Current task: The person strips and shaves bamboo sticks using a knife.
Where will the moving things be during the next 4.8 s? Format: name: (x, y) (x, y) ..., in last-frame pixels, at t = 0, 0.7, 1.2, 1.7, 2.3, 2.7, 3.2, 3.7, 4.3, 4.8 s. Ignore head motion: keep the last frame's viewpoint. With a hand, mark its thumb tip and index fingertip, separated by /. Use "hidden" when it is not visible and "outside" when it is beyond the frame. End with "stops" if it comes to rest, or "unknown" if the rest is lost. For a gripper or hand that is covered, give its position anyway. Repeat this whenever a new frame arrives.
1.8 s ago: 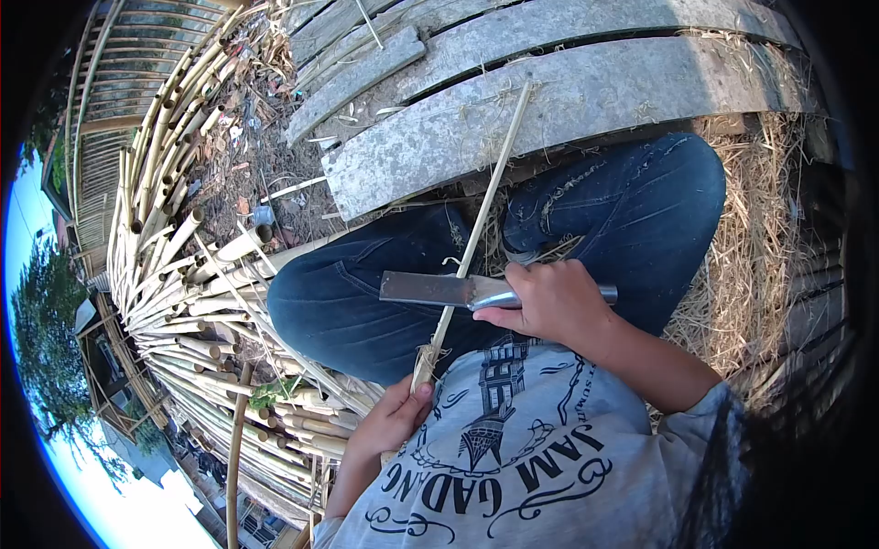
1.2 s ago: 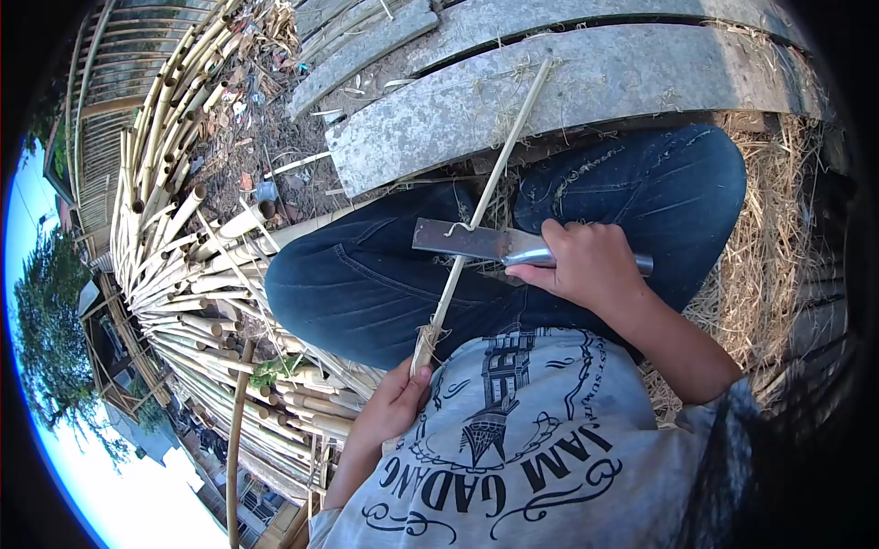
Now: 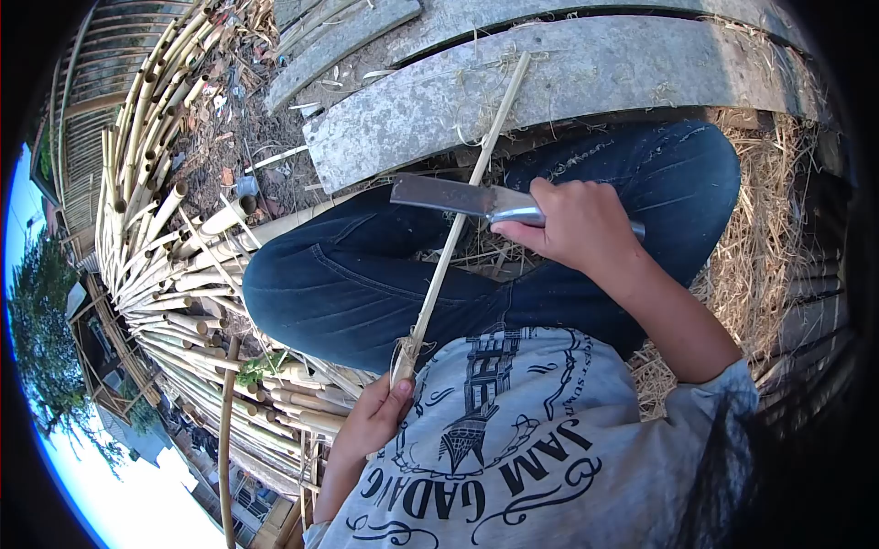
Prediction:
long thin bamboo strip: (459, 222) (465, 217) (467, 213) (468, 214) (475, 210) (467, 211) (399, 199) (425, 202) (440, 183) (433, 183)
square-tipped knife with metal handle: (496, 205) (509, 178) (524, 168) (582, 113) (559, 161) (589, 86) (523, 201) (592, 147) (537, 157) (562, 114)
left hand: (411, 377)/(415, 394) (413, 376)/(420, 381) (418, 373)/(419, 390) (420, 372)/(422, 388) (418, 376)/(426, 365) (413, 371)/(422, 363) (303, 365)/(289, 375) (344, 339)/(329, 350) (345, 330)/(330, 340) (347, 318)/(333, 342)
right hand: (502, 225)/(553, 209) (513, 201)/(564, 190) (523, 194)/(576, 182) (578, 132)/(626, 130) (566, 181)/(613, 162) (592, 108)/(634, 113) (519, 240)/(541, 214) (584, 169)/(569, 180) (527, 176)/(529, 199) (551, 125)/(553, 152)

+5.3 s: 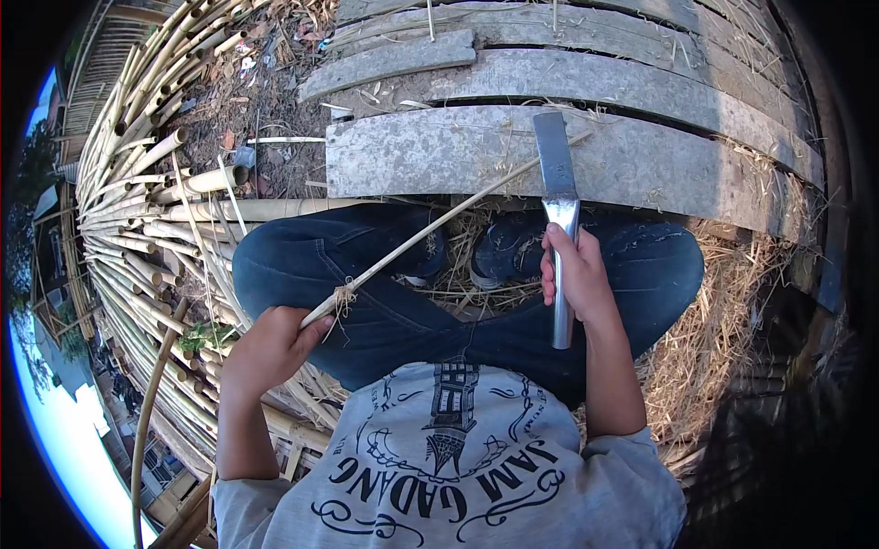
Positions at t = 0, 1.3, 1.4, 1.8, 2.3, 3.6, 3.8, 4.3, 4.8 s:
long thin bamboo strip: (439, 222) (442, 217) (435, 218) (432, 219) (428, 217) (476, 233) (464, 240) (485, 239) (481, 231)
square-tipped knife with metal handle: (562, 213) (554, 205) (530, 215) (525, 230) (510, 233) (531, 255) (508, 279) (563, 252) (536, 267)
left hand: (331, 320)/(308, 338) (336, 316)/(309, 337) (334, 317)/(308, 339) (331, 316)/(304, 336) (335, 319)/(309, 340) (375, 316)/(352, 331) (377, 312)/(352, 324) (391, 308)/(366, 320) (389, 305)/(365, 317)
right hand: (550, 224)/(546, 246) (545, 214)/(543, 238) (520, 226)/(518, 251) (519, 241)/(517, 264) (501, 248)/(502, 272) (526, 271)/(523, 287) (500, 302)/(499, 314) (551, 264)/(541, 282) (528, 286)/(523, 301)

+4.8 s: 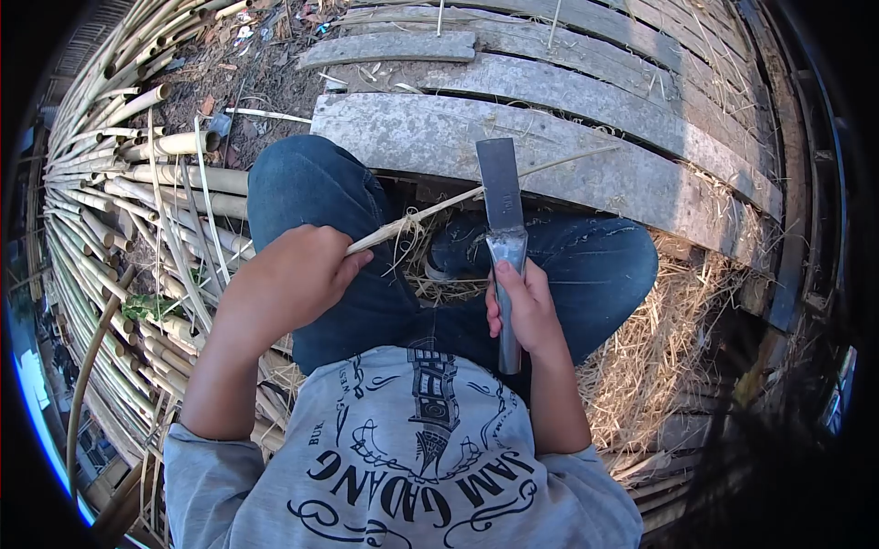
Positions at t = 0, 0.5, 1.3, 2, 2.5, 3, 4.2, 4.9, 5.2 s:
square-tipped knife with metal handle: (507, 243) (501, 252) (493, 241) (466, 262) (474, 259) (466, 266) (490, 256) (471, 263) (466, 262)
left hand: (365, 256)/(336, 270) (365, 259)/(335, 270) (366, 258)/(336, 270) (364, 259)/(336, 267) (364, 257)/(339, 268) (362, 260)/(335, 269) (331, 278)/(308, 279) stops
right hand: (500, 258)/(491, 276) (499, 265)/(491, 287) (496, 254)/(479, 272) (464, 277)/(451, 295) (482, 270)/(470, 293) (465, 283)/(456, 306) (508, 264)/(482, 303) (488, 269)/(465, 309) (465, 276)/(454, 307)

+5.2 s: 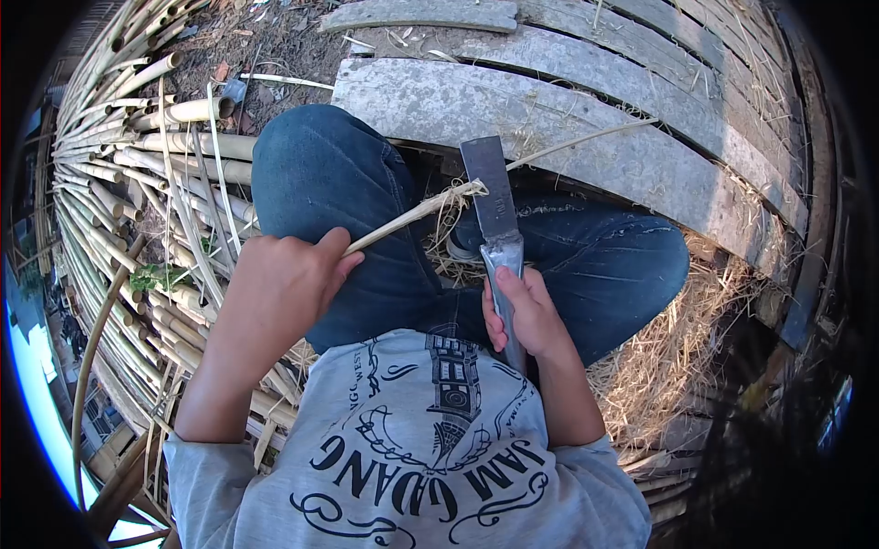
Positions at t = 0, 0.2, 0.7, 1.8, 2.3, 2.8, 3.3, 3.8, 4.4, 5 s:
long thin bamboo strip: (507, 167) (504, 167) (497, 167) (495, 172) (487, 177) (490, 175) (484, 177) (485, 178) (493, 171) (494, 172)
square-tipped knife with metal handle: (501, 250) (505, 248) (495, 245) (492, 247) (525, 231) (489, 255) (524, 226) (465, 263) (486, 236) (493, 244)
right hand: (500, 265)/(484, 296) (505, 265)/(489, 303) (494, 257)/(482, 296) (484, 263)/(479, 303) (509, 248)/(493, 293) (502, 274)/(489, 323) (511, 244)/(496, 279) (484, 290)/(471, 329) (457, 288)/(476, 291) (468, 303)/(483, 298)

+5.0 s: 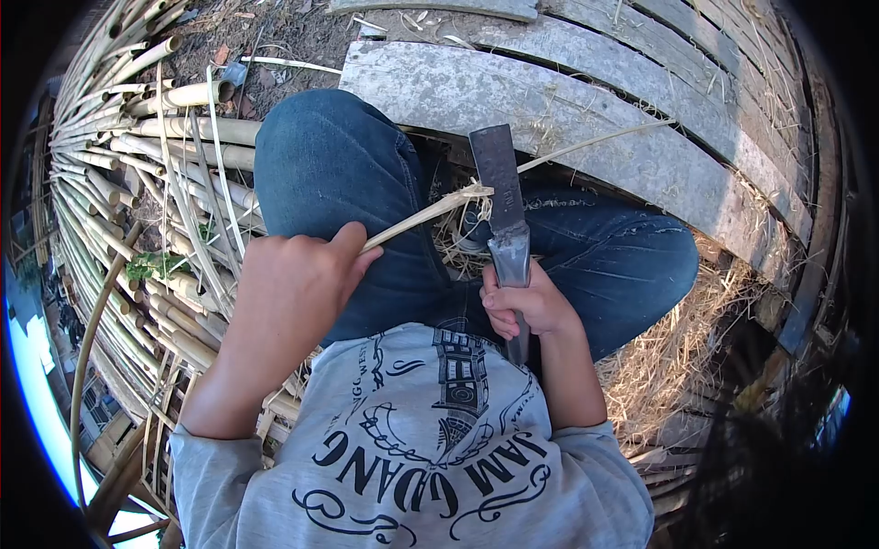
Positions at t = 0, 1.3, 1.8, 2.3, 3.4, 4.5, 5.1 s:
long thin bamboo strip: (519, 167) (543, 188) (539, 196) (539, 189) stops
square-tipped knife with metal handle: (510, 240) (521, 250) (519, 250) (519, 249) (520, 249) (506, 262) (510, 260)
left hand: (372, 254)/(337, 260) (439, 258)/(415, 259) (435, 263)/(413, 257) (429, 257)/(413, 250) (426, 257)/(414, 248) (430, 259)/(422, 247) (429, 260)/(421, 248)
right hand: (483, 300)/(498, 295) (483, 294)/(506, 295) (490, 289)/(505, 295) (490, 287)/(506, 291) (484, 302)/(501, 298) (480, 320)/(497, 309) (483, 315)/(502, 307)

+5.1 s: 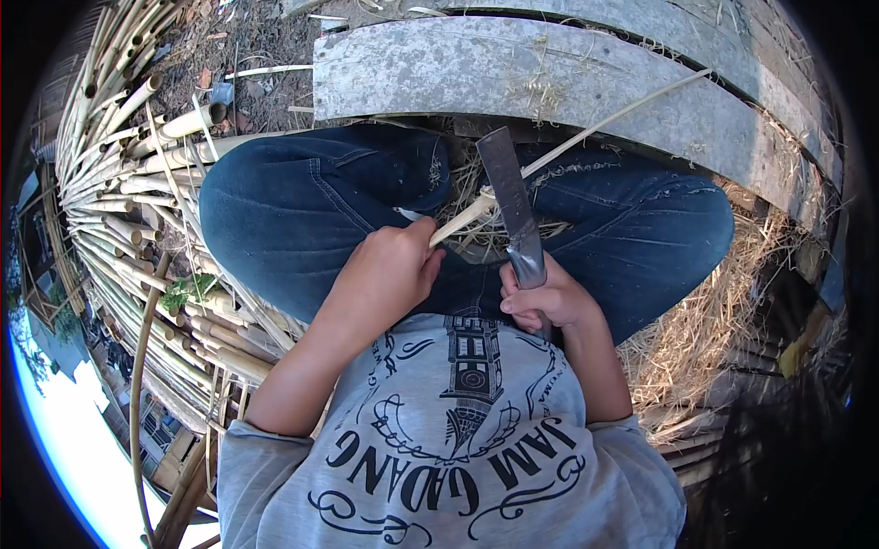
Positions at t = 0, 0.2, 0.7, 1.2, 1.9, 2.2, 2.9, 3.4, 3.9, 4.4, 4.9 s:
long thin bamboo strip: (547, 158) (549, 157) (552, 157) (555, 155) (560, 152) (567, 157) (545, 158) (555, 185) (560, 200) (564, 202) (587, 243)
square-tipped knife with metal handle: (525, 243) (535, 229) (533, 237) (532, 226) (533, 227) (553, 229) (566, 227) (581, 190) (588, 192) (593, 220) (563, 269)
left hand: (437, 256)/(426, 245) (437, 257)/(426, 247) (439, 259)/(426, 247) (441, 258)/(428, 248) (448, 256)/(436, 247) (453, 262)/(437, 253) (467, 263)/(442, 256) (480, 269)/(446, 264) (481, 297)/(450, 289) (481, 307)/(447, 307) (452, 314)/(415, 308)
right hand: (502, 307)/(522, 295) (504, 291)/(526, 286) (508, 309)/(526, 295) (508, 291)/(524, 284) (509, 291)/(527, 285) (521, 291)/(537, 286) (526, 282)/(542, 280) (525, 226)/(529, 223) (533, 241)/(536, 231) (545, 265)/(564, 268) (549, 316)/(573, 320)

